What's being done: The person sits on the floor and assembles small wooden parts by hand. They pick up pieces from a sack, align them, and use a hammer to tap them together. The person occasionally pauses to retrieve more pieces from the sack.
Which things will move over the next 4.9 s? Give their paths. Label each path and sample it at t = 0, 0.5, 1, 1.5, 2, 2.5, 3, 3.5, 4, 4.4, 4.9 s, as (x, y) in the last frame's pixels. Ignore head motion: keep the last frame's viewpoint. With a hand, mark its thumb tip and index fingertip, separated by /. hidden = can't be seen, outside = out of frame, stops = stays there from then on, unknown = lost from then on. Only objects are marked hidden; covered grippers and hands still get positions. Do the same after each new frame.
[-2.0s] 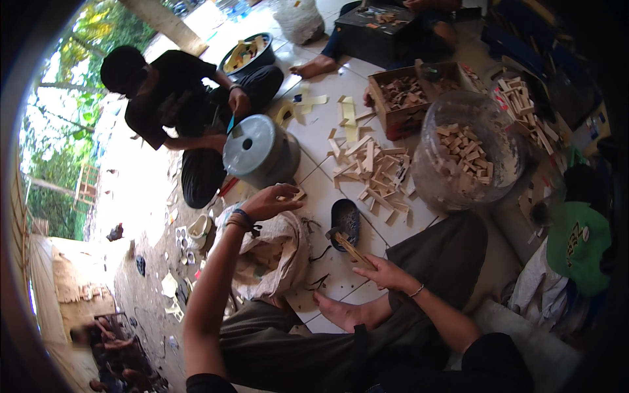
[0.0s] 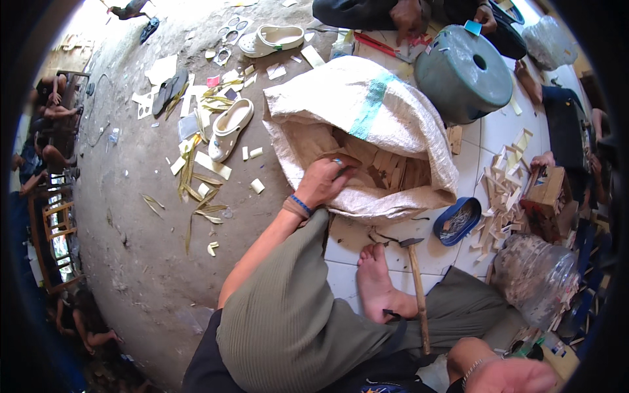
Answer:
white woven sack of wood pieces: (360, 140) (355, 137) (358, 137) (358, 138) (358, 140) (358, 144) (358, 148) (362, 147) (403, 142) (423, 155) (399, 150)
long pale wooden strip: hidden hidden hidden (345, 161) (323, 159) (310, 162) (351, 168) hidden hidden hidden hidden
short pale wooden strip: hidden hidden hidden hidden (379, 160) (379, 177) (380, 188) (378, 183) hidden hidden hidden
left hand: (351, 173)/(355, 165) (352, 167)/(354, 160) (344, 157)/(353, 154) (347, 166)/(346, 155) (303, 147)/(317, 147) (300, 147)/(317, 142) (349, 172)/(342, 162) (296, 144)/(300, 150) (296, 106)/(285, 102) (313, 104)/(308, 100) (280, 116)/(277, 121)

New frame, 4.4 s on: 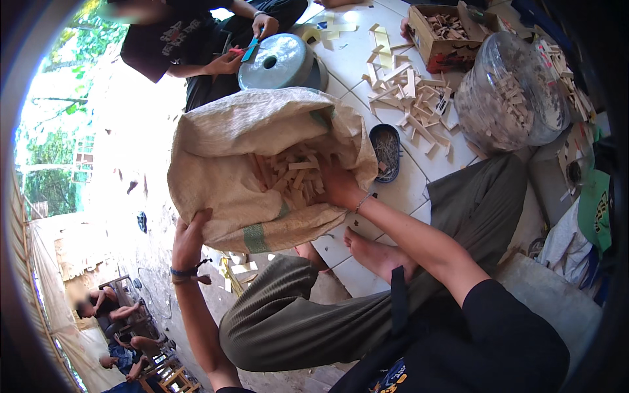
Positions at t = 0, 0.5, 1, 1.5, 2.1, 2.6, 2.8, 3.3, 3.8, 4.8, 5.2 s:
white woven sack of wood pieces: (272, 169) (282, 172) (276, 181) stops
long pale wooden strip: hidden hidden hidden (292, 210) (229, 239) (212, 304) (315, 348) (416, 264) stops
short pale wooden strip: hidden hidden hidden hidden hidden (340, 200) (418, 184) (433, 174) (436, 173) stops
left hand: (204, 211)/(209, 208) (225, 217)/(229, 219) (238, 226)/(233, 223) (294, 216)/(289, 204) (239, 234)/(241, 226) (212, 312)/(219, 279) (332, 368)/(327, 317) (423, 267)/(412, 261) (419, 265)/(406, 266) unknown
right hand: (314, 202)/(321, 150) (325, 180)/(335, 141) (285, 178)/(299, 162) (270, 160)/(271, 153) (290, 194)/(288, 193) (345, 201)/(340, 198) (417, 182)/(419, 186) (433, 170)/(436, 172) (435, 170)/(438, 173) (438, 172)/(445, 173) (436, 172)/(444, 171)

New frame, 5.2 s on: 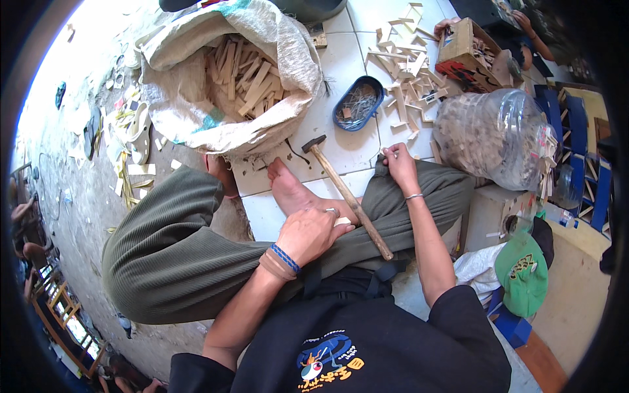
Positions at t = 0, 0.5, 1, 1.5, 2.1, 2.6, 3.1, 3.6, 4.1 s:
long pale wooden strip: (341, 222) (345, 199) (300, 196) (302, 205) (350, 146) (349, 144) (358, 150) (364, 151) (365, 151)
short pale wooden strip: (383, 153) (383, 148) (343, 181) (351, 191) (377, 150) (380, 149) (367, 150) (373, 150) (376, 150)
left hand: (349, 227)/(331, 222) (350, 209)/(337, 197) (338, 198)/(334, 173) (338, 206)/(338, 188) (349, 126)/(361, 117) (340, 129)/(345, 122) (363, 154)/(361, 144) (370, 155)/(372, 143) (371, 154)/(372, 143)
right hand: (386, 148)/(392, 151) (383, 143)/(382, 144) (350, 174)/(339, 170) (361, 190)/(352, 181) (386, 151)/(378, 144) (385, 151)/(381, 146) (375, 153)/(371, 148) (378, 153)/(375, 148) (381, 153)/(378, 147)

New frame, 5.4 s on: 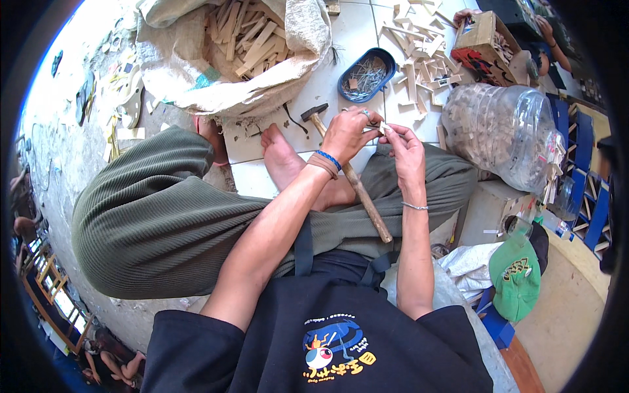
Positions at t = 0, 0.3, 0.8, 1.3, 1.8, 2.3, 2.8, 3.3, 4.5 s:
hammer with wooden handle: (351, 175) (351, 175) (351, 175) (351, 175) (351, 175) (351, 175) (351, 175) (393, 196) (416, 167)
long pale wooden strip: (371, 128) (371, 125) (369, 126) (368, 126) (369, 127) (367, 126) (361, 125) stops
left hand: (379, 131)/(378, 120) (379, 137)/(383, 118) (379, 130)/(379, 118) (380, 131)/(380, 121) (380, 132)/(379, 124) (377, 130)/(375, 125) (372, 128)/(369, 124) stops
right hand: (387, 130)/(386, 126) (390, 129)/(388, 127) (386, 126)/(383, 125) (388, 125)/(384, 125) (388, 128)/(384, 127) (386, 128)/(382, 126) (362, 156)/(356, 166) (387, 201)/(391, 196) (412, 178)/(411, 152)

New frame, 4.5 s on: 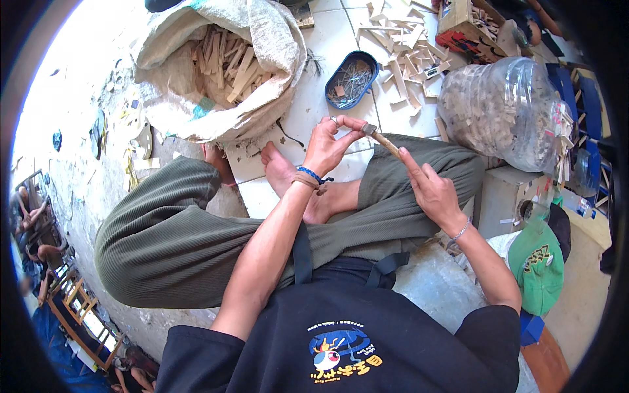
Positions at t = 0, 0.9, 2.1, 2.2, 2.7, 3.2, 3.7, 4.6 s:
hammer with wooden handle: (409, 164) (404, 132) (403, 134) (403, 153) (409, 154) (407, 156) (416, 150) (400, 139)
right hand: (413, 176)/(405, 149) (397, 145)/(402, 130) (404, 151)/(406, 119) (405, 163)/(404, 130) (413, 171)/(407, 141) (415, 172)/(406, 144) (416, 157)/(414, 127) (384, 125)/(385, 136)

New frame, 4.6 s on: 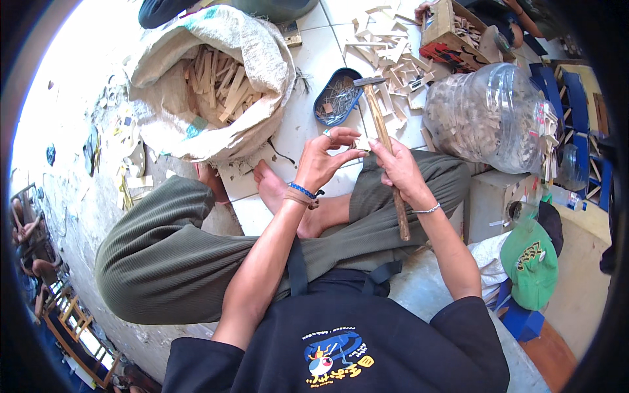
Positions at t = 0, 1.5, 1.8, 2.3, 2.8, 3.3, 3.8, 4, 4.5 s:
hammer with wooden handle: (387, 152) (396, 175) (397, 177) (396, 176) (401, 176) (395, 174) (403, 171) (398, 172) (397, 173)
left hand: (362, 154)/(356, 136) (353, 151)/(352, 143) (354, 150)/(353, 143) (354, 150)/(352, 144) (355, 148)/(352, 140) (355, 148)/(348, 137) (353, 148)/(348, 137) (353, 149)/(346, 136) (356, 153)/(344, 145)
right hand: (371, 140)/(372, 149) (397, 187)/(396, 158) (399, 187)/(398, 159) (401, 189)/(396, 163) (401, 185)/(398, 158) (399, 186)/(393, 159) (401, 183)/(399, 156) (398, 183)/(394, 156) (398, 186)/(393, 157)

